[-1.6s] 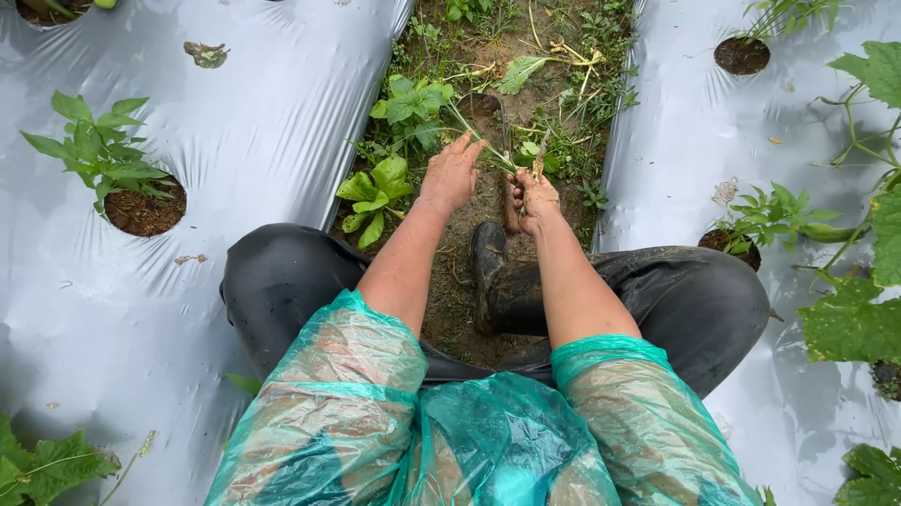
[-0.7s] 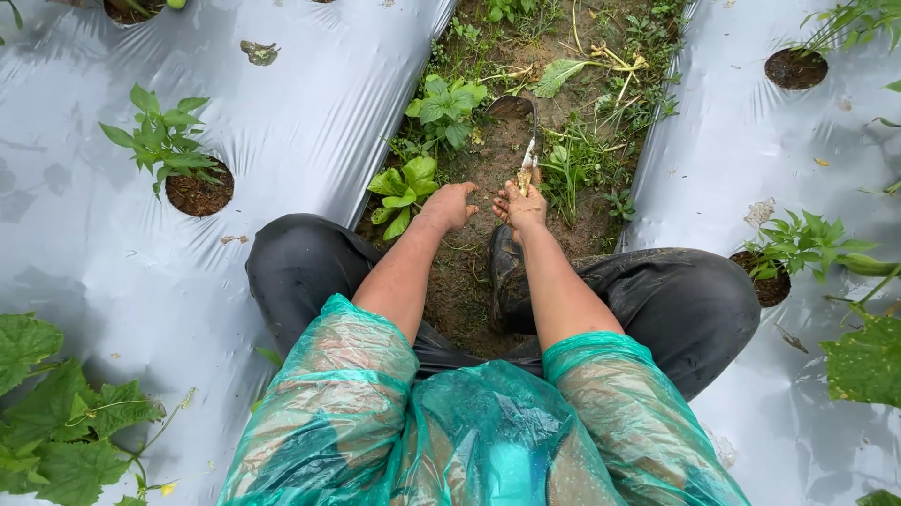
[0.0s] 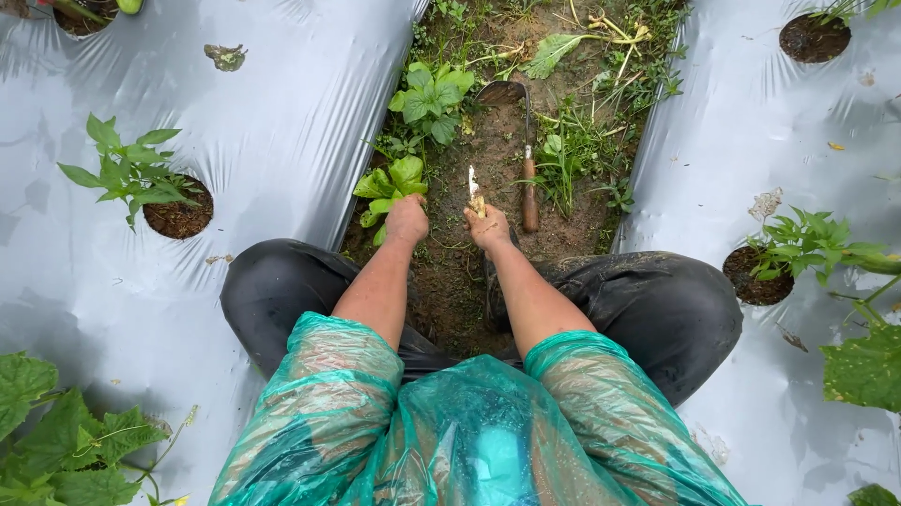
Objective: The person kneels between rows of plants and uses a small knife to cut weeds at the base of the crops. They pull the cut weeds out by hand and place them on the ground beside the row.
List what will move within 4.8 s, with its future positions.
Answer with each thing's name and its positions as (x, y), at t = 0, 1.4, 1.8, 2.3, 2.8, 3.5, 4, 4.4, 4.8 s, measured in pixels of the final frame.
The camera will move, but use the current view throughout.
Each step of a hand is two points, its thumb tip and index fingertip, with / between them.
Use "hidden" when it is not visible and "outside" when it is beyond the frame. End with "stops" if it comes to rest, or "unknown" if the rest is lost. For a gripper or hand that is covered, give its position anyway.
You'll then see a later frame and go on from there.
small knife with pale handle: (476, 197) (447, 184) (445, 178) (443, 180) (447, 174) (443, 175) (440, 170) (448, 173) (491, 168)
thin long grass weed: hidden (394, 162) (394, 162) (394, 162) (394, 162) (395, 163) (394, 170) (399, 158) (463, 168)
left hand: (422, 214)/(423, 204) (427, 171)/(416, 169) (424, 180)/(419, 182) (423, 193)/(419, 188) (424, 181)/(418, 173) (422, 174)/(418, 175) (421, 177)/(413, 178) (431, 170)/(431, 170) (486, 182)/(483, 187)
right hand: (464, 208)/(470, 213) (452, 189)/(452, 189) (450, 181)/(448, 179) (446, 181)/(442, 178) (450, 176)/(447, 175) (443, 173)/(439, 173) (441, 171)/(439, 170) (450, 173)/(448, 172) (488, 186)/(495, 177)

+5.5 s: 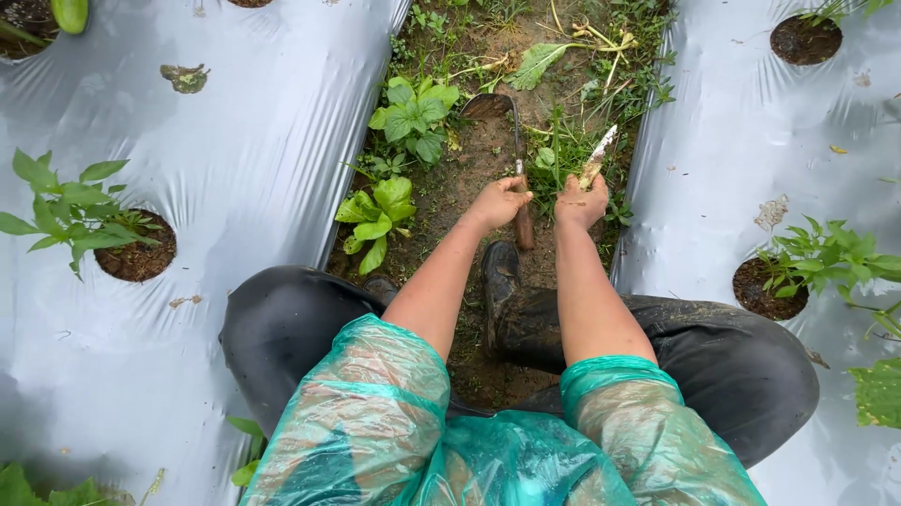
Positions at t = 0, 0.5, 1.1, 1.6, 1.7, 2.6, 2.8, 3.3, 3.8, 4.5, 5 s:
small knife with pale handle: (595, 160) (464, 164) (434, 194) (412, 197) (408, 197) (397, 192) (411, 190) (388, 186) (413, 183) (383, 167) (402, 171)
left hand: (535, 192)/(523, 180) (421, 172)/(418, 162) (385, 191)/(385, 185) (372, 148)/(374, 148) (375, 147)/(376, 147) (381, 191)/(373, 191) (383, 195)/(378, 191) (374, 200)/(368, 197) (373, 193)/(369, 189) (360, 175)/(363, 174) (352, 165)/(357, 167)
right hand: (572, 177)/(592, 174) (460, 186)/(469, 183) (440, 205)/(444, 208) (407, 208)/(411, 209) (403, 207)/(406, 205) (395, 201)/(401, 201) (398, 191)/(404, 196) (390, 197)/(392, 189) (401, 179)/(408, 181) (388, 181)/(390, 167) (393, 173)/(398, 172)

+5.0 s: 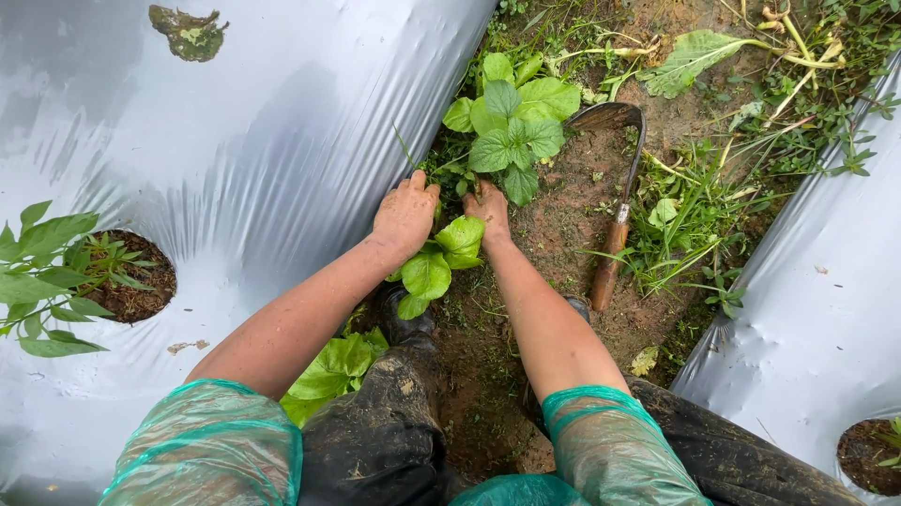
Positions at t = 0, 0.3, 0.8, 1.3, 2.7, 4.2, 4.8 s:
bunch of small leafy weeds: (448, 173) (448, 173) (442, 173) (446, 175) (467, 156) (463, 172) (529, 193)
left hand: (424, 204)/(429, 202) (423, 204)/(428, 203) (418, 205)/(420, 212) (417, 204)/(419, 212) (427, 164)/(425, 168) (439, 179)/(430, 187) (519, 215)/(507, 217)
right hand: (464, 191)/(470, 187) (486, 175)/(482, 176) (442, 200)/(454, 179) (452, 188)/(459, 183) (459, 174)/(468, 199) (445, 185)/(450, 180) (510, 214)/(514, 207)

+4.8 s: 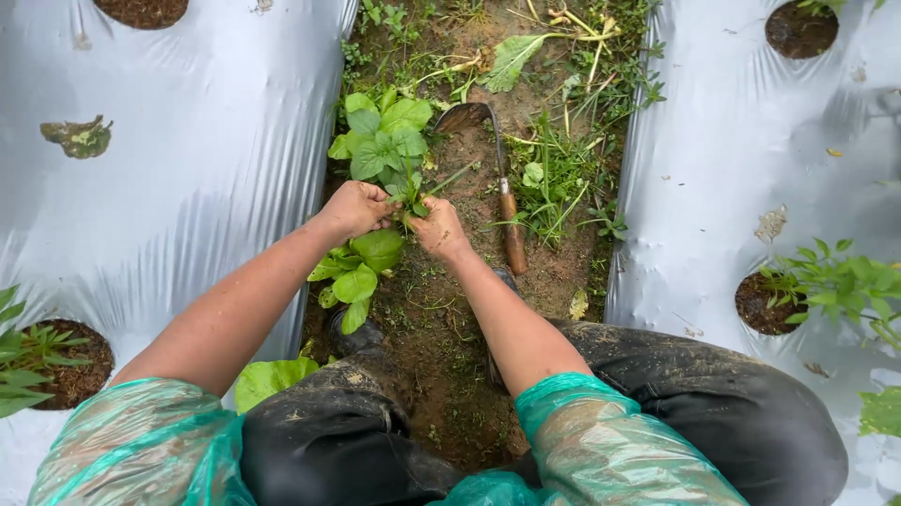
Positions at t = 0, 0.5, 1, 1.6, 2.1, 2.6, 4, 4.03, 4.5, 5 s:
small knife with pale handle: hidden hidden hidden hidden (491, 207) (443, 176) (419, 158) stops
bunch of small leafy weeds: (410, 194) (545, 164) (556, 162) (555, 176) stops
dark green broadleaf weed: (384, 145) (384, 145) (384, 145) (384, 145) (384, 145) (384, 145) (407, 185) (405, 190) (391, 195) (396, 196)
short thin grass stem: hidden (518, 211) (510, 234) (510, 248) (486, 271) hidden hidden hidden hidden hidden
left hand: (401, 210)/(393, 215) (495, 216)/(485, 203) (493, 238)/(487, 232) (502, 252)/(496, 244) (468, 268)/(461, 261) (416, 237)/(403, 224) (399, 187)/(400, 194) (402, 190)/(401, 195) (386, 213)/(379, 195) (394, 195)/(373, 162)
right hand: (400, 215)/(403, 209) (537, 194)/(541, 187) (575, 182)/(586, 183) (559, 191)/(596, 179) (500, 240)/(510, 200) (457, 202)/(452, 176) (435, 163)/(425, 149) (434, 164)/(425, 151) (426, 165)/(413, 147) (428, 180)/(403, 170)

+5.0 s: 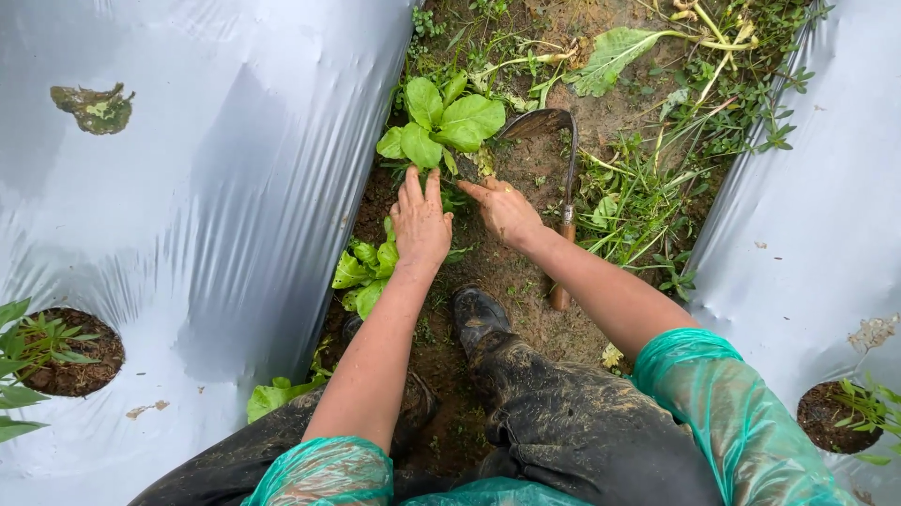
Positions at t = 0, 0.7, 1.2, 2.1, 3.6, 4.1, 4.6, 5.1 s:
small knife with pale handle: (476, 174) (463, 173) (463, 178) (457, 177) (462, 180) (455, 180) (457, 175) (450, 186)
left hand: (448, 216)/(431, 175) (430, 194)/(428, 181) (417, 190)/(423, 185) (415, 196)/(423, 189) (415, 197)/(417, 191) (414, 198)/(415, 192) (407, 197)/(410, 191) (413, 192)/(412, 195)
right hand: (489, 205)/(462, 186) (476, 189)/(462, 166) (475, 191)/(464, 171) (472, 203)/(457, 182) (470, 192)/(459, 177) (466, 200)/(447, 179) (468, 195)/(453, 176) (458, 193)/(444, 175)

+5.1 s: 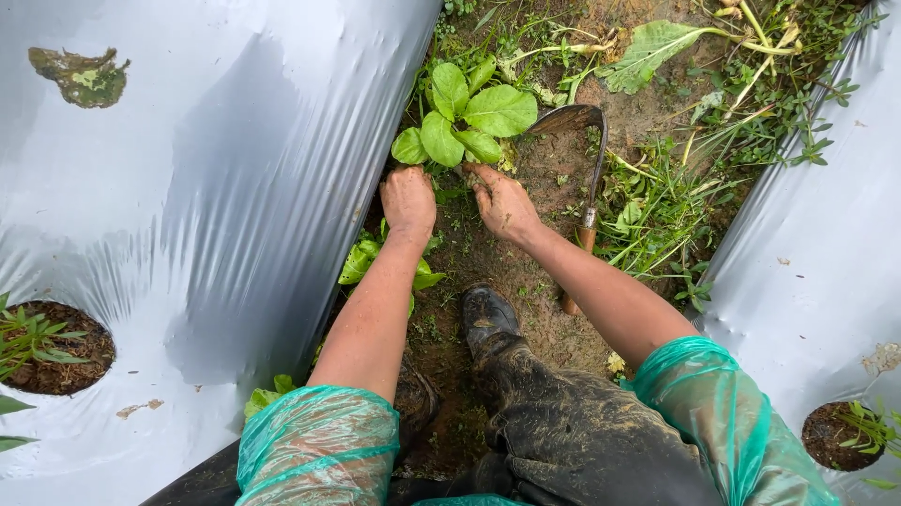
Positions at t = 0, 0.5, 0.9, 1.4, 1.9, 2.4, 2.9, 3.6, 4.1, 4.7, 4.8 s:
small knife with pale handle: (470, 177) (467, 178) (461, 182) (496, 176) (495, 178) (489, 172) (483, 176) (496, 182) (494, 180) (503, 186) (506, 191)
left hand: (425, 179)/(423, 182) (427, 179)/(424, 179) (428, 188)/(427, 188) (465, 200)/(470, 197) (452, 170)/(441, 167) (449, 162)/(444, 160) (444, 164)/(443, 165) (448, 168)/(443, 168) (456, 154)/(446, 153) (459, 165)/(454, 157) (466, 170)/(461, 161)
right hand: (478, 185)/(463, 165) (471, 184)/(460, 165) (468, 192)/(454, 172) (500, 184)/(493, 165) (498, 184)/(489, 164) (490, 179)/(482, 160) (490, 191)/(480, 167) (505, 198)/(495, 174) (503, 199)/(493, 175) (514, 204)/(503, 179) (515, 204)/(504, 179)

